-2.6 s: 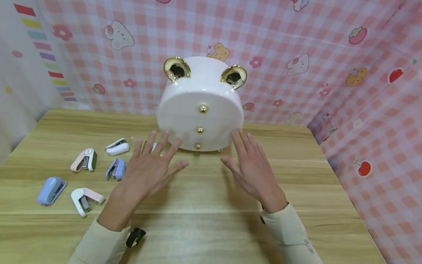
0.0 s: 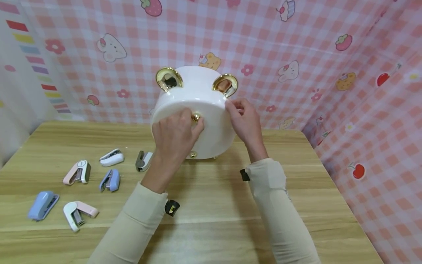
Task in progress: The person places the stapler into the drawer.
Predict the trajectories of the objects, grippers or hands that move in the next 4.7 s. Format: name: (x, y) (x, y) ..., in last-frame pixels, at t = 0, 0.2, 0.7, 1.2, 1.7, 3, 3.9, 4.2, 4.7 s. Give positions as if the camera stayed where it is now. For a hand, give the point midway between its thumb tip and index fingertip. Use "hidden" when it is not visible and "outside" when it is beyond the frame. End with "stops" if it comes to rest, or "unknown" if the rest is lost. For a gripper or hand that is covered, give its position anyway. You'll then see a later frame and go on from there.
white top drawer with gold knob: (196, 115) (196, 115) (196, 117) (195, 122) (193, 129) (194, 140) stops
left hand: (195, 124) (195, 124) (194, 125) (192, 132) (190, 141) (191, 159) (193, 158) (189, 154) (155, 128)

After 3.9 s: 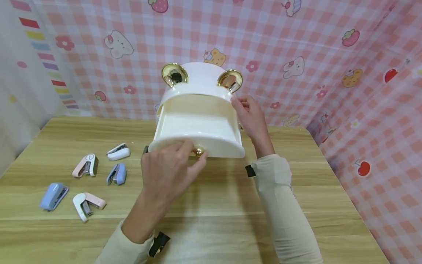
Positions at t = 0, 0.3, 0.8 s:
left hand: (198, 152) (194, 148) (161, 123)

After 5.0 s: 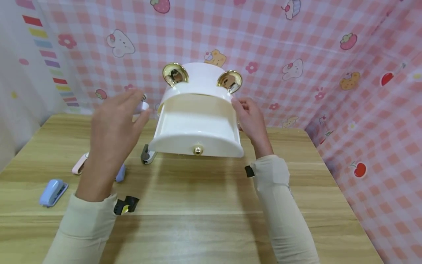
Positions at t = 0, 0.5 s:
white mini stapler: (142, 105) (166, 108)
left hand: (148, 102) (174, 105)

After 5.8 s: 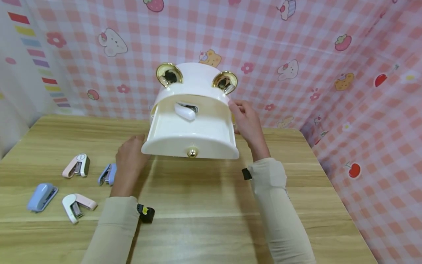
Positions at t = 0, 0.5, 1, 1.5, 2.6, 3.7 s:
gray and white mini stapler: hidden hidden hidden hidden (140, 105) (172, 115)
left hand: (148, 143) (151, 150) (151, 154) (146, 150) (145, 105) (182, 116)

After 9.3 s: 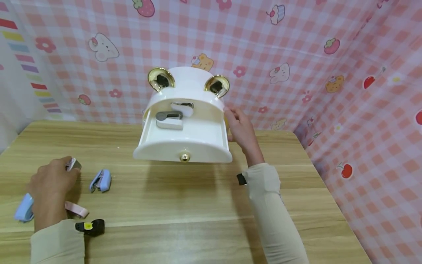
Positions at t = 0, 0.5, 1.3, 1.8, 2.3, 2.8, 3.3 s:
pink, white and dark green mini stapler: (73, 166) (68, 150) (100, 109) (142, 107) (171, 110) (180, 115) (195, 121)
left hand: (78, 160) (74, 154) (105, 110) (147, 108) (174, 110) (188, 117) (201, 123)

